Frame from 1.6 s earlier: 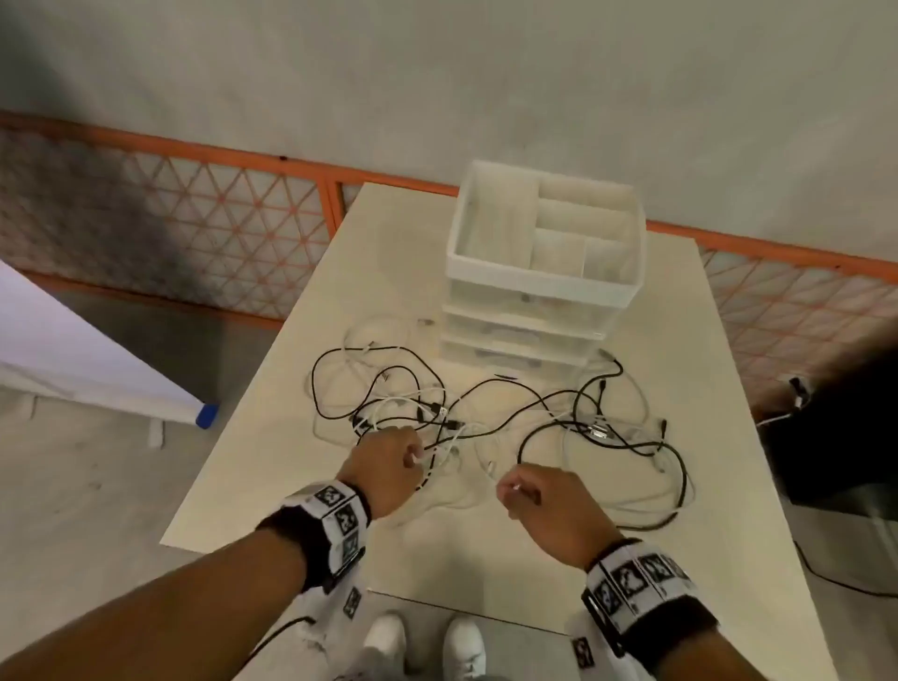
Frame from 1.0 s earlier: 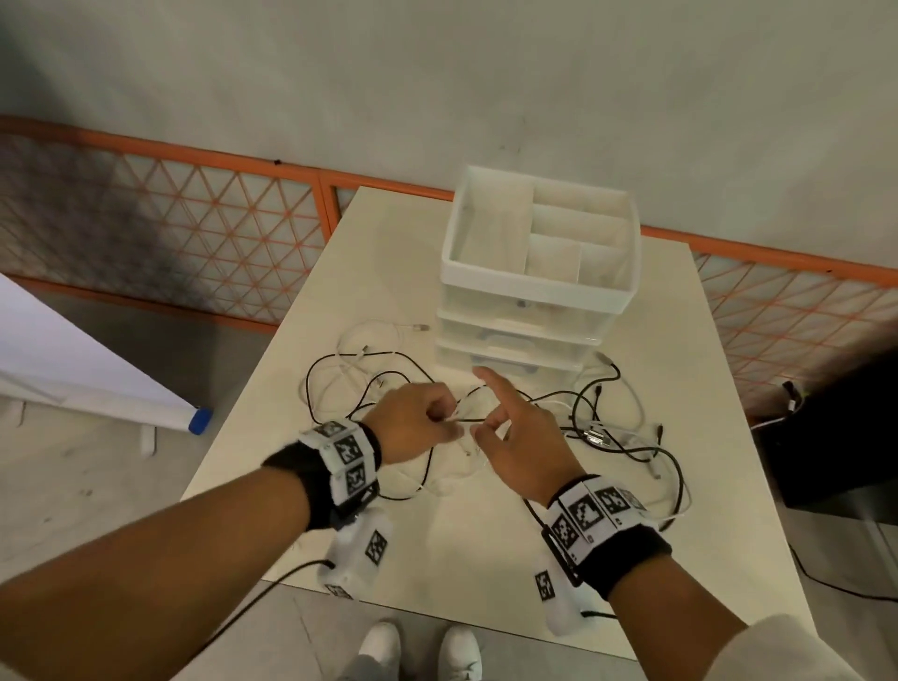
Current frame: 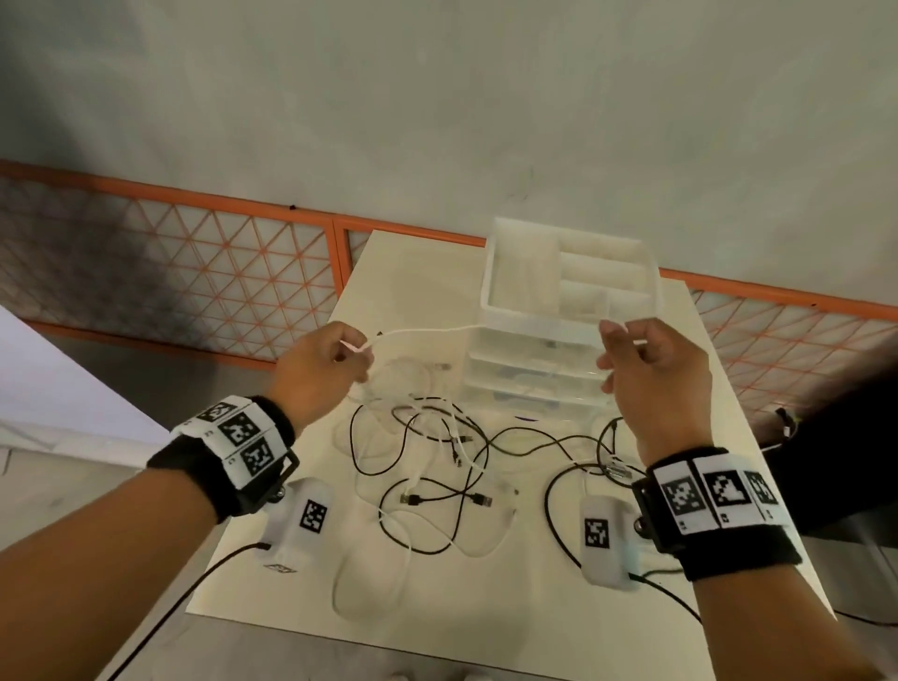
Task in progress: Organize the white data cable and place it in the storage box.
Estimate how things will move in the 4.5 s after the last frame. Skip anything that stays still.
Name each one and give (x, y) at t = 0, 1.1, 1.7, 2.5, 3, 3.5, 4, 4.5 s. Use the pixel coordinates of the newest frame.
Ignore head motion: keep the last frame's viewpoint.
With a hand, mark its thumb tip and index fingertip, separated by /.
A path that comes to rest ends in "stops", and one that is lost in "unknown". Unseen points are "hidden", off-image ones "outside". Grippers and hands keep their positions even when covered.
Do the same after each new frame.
white data cable: (470, 329) (534, 282) (568, 285) (476, 318) (523, 402) (462, 367) (477, 357) (463, 369)
second white data cable: hidden hidden hidden hidden hidden (455, 458) (450, 451) (465, 373)
left hand: (369, 354)/(369, 354) (518, 339)/(535, 334) (462, 324)/(470, 362) (418, 398)/(420, 431) (511, 388)/(507, 413) (416, 395)/(433, 414) (424, 378)/(442, 394) (450, 365)/(463, 390)
right hand: (612, 316)/(606, 339) (591, 277)/(619, 266) (696, 274)/(690, 271) (726, 274)/(738, 229) (512, 448)/(510, 441) (483, 472)/(471, 455) (444, 467)/(446, 450) (493, 351)/(473, 365)

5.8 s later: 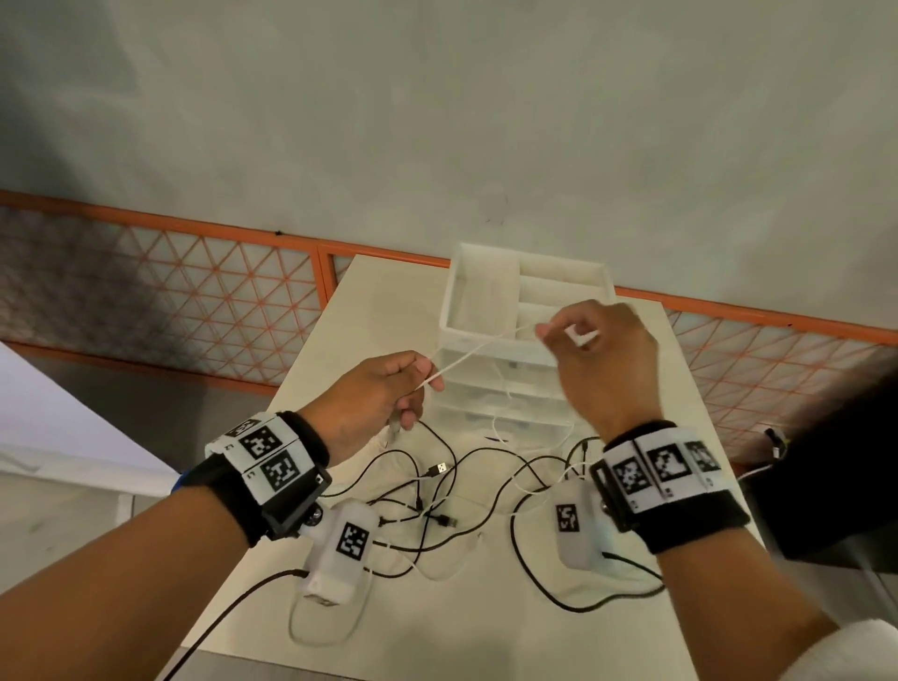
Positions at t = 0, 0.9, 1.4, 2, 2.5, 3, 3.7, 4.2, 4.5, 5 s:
white data cable: (494, 372) (468, 412) (495, 467) (485, 427) (467, 421) (475, 371) (446, 371) (461, 348) (472, 355) (478, 363)
second white data cable: (484, 345) (518, 412) (520, 466) (520, 444) (520, 427) (463, 433) (496, 339) (521, 393) (544, 359) (531, 333)
left hand: (423, 362)/(438, 390) (409, 419)/(426, 437) (449, 471)/(431, 506) (415, 468)/(433, 480) (414, 453)/(430, 466) (435, 387)/(446, 404) (392, 344)/(396, 371) (371, 295)/(384, 314) (389, 313)/(403, 329) (389, 318)/(400, 331)
right hand: (543, 321)/(548, 331) (622, 435)/(640, 395) (541, 470)/(552, 479) (455, 577)/(458, 576) (557, 434)/(546, 435) (462, 443)/(449, 437) (613, 348)/(603, 352) (604, 368)/(592, 394) (646, 306)/(622, 307) (671, 325)/(660, 358)

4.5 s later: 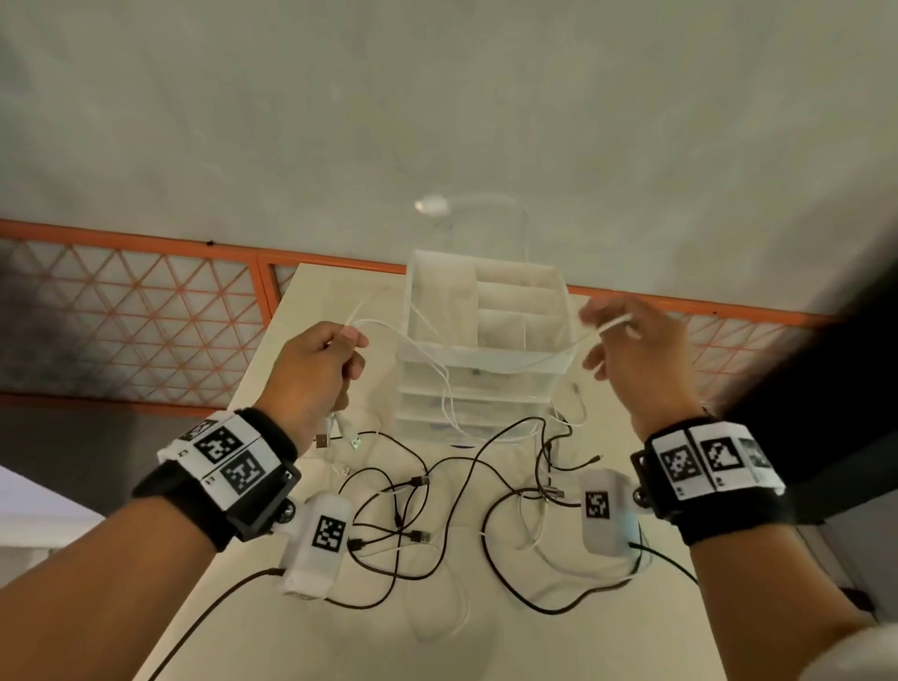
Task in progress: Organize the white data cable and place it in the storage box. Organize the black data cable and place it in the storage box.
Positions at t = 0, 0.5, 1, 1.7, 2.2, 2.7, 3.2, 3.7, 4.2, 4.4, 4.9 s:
white data cable: (438, 368) (445, 375) (454, 381) (434, 450) (438, 452) (440, 418) (424, 393) (444, 407) (455, 397) (456, 405) (501, 412)
second white data cable: (512, 368) (495, 341) hidden hidden (491, 461) hidden hidden hidden hidden hidden hidden
thin black data cable: (467, 477) (467, 477) (467, 477) (467, 477) (445, 499) (430, 387) (478, 365) (505, 338) (520, 346) (535, 349) (621, 390)
left hand: (347, 329)/(364, 346) (348, 335)/(361, 348) (427, 362)/(441, 378) (365, 435)/(370, 459) (366, 446)/(375, 464) (382, 411)/(390, 431) (361, 349)/(368, 370) (352, 355)/(359, 381) (356, 338)/(366, 366) (378, 351)/(386, 381) (472, 367)/(483, 407)
right hand: (605, 309)/(584, 312) (625, 324)/(615, 356) (469, 397)/(474, 343) (481, 497)/(477, 462) (408, 549)/(403, 547) (482, 362)/(482, 366) (560, 417)/(565, 439) (614, 348)/(614, 345) (611, 367)/(609, 368) (624, 373)/(615, 363) (516, 422)/(520, 368)

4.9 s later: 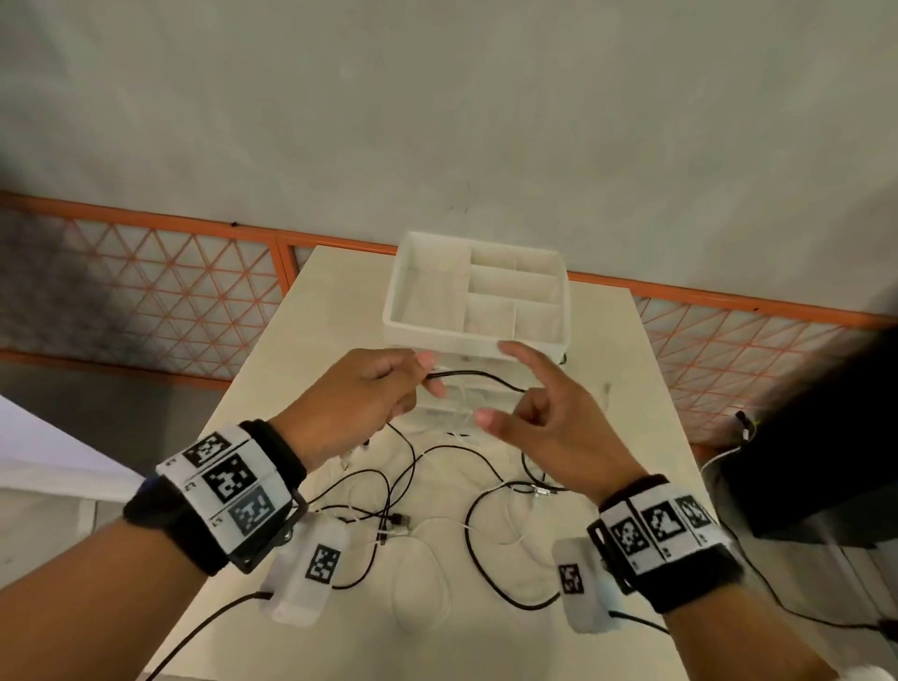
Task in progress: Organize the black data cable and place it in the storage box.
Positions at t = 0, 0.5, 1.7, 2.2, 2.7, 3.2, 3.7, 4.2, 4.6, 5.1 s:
white data cable: (460, 400) hidden (424, 400) (414, 392) (408, 385) (405, 393) (425, 401) (442, 407) (454, 411) hidden
thin black data cable: (484, 375) (516, 451) (329, 369) (357, 396) (379, 384) (319, 388) (503, 445) (676, 471) (501, 444) (620, 497)
thick black data cable: (477, 555) (477, 555) (445, 363) (445, 330) (499, 258) (472, 380) (559, 395) (648, 432) (553, 353) (596, 431)
left hand: (430, 351)/(443, 394) (386, 452)/(403, 475) (358, 373)/(369, 385) (354, 345)/(367, 379) (319, 304)/(330, 335) (347, 306)/(342, 315) (431, 385)/(429, 402) (520, 383)/(517, 403) (379, 373)/(386, 384) (496, 333)/(497, 352)
right hand: (481, 411)/(493, 356) (529, 447)/(530, 400) (480, 372)/(460, 376) (497, 344)/(492, 345) (640, 275)/(629, 319) (517, 303)/(517, 342) (655, 244)/(633, 251) (687, 203)/(593, 232) (666, 255)/(654, 229) (623, 211)/(520, 262)

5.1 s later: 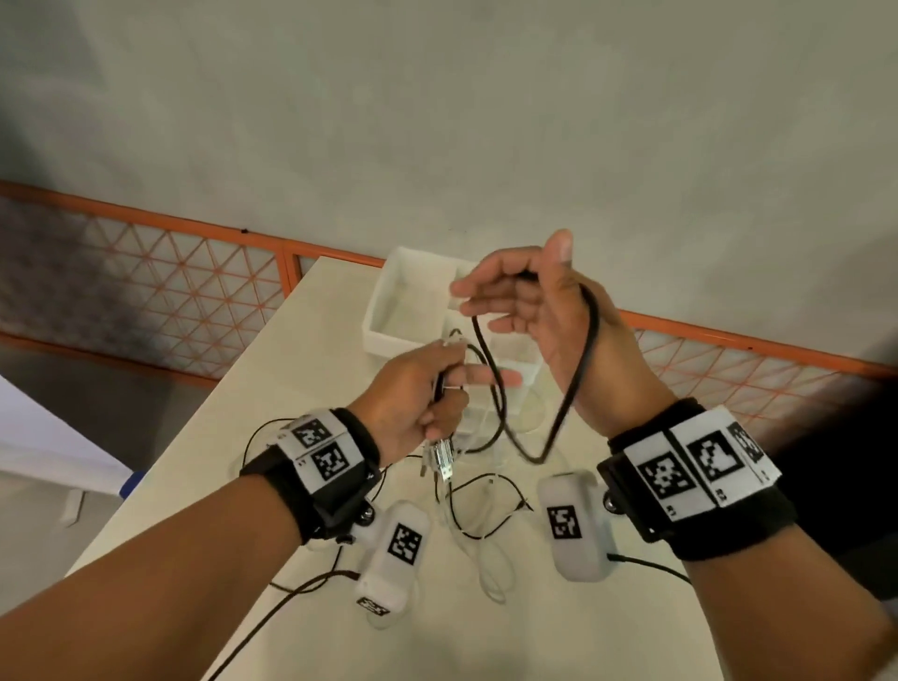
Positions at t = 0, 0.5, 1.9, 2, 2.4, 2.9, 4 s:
white data cable: hidden hidden (366, 301) (393, 384) (464, 323) (460, 362) (473, 343)
thin black data cable: (470, 484) (427, 470) (426, 256) (453, 232) (478, 316) (467, 370) (487, 334)
thick black data cable: (547, 449) (535, 361) (440, 249) (440, 253) (485, 301) (496, 349) (501, 353)
left hand: (460, 347)/(458, 365) (407, 396)/(403, 415) (286, 228)/(319, 258) (341, 296)/(327, 326) (479, 392)/(463, 385) (360, 395)/(352, 378) (368, 336)/(367, 364)
right hand: (549, 237)/(471, 279) (599, 275)/(611, 259) (482, 373)/(490, 400) (487, 304)/(496, 343) (474, 265)/(470, 308) (562, 292)/(568, 331) (619, 344)/(607, 321)

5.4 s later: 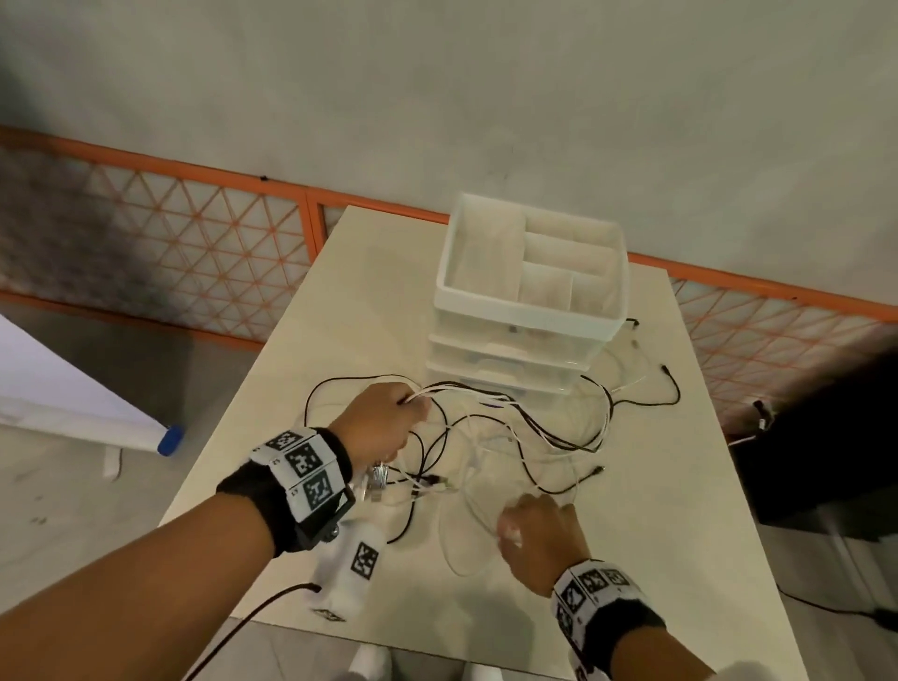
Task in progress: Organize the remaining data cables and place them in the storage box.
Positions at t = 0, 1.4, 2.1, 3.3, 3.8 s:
white data cable: (505, 407) (499, 364) (466, 382) (510, 351) (493, 422)
thin black data cable: (519, 414) (492, 401) (480, 404) (531, 361) (497, 417)
thick black data cable: (533, 424) (513, 415) (501, 426) (531, 368) (500, 419)
third white data cable: (484, 513) (718, 400) (617, 307) (613, 335) (512, 427)
left hand: (425, 399)/(414, 417) (433, 327)/(416, 354) (376, 325)/(371, 350) (492, 317)/(503, 368) (407, 430)/(415, 457)
right hand: (498, 533)/(500, 530) (650, 309)/(637, 318) (687, 274)/(675, 317) (502, 384)/(524, 315) (564, 406)/(559, 389)

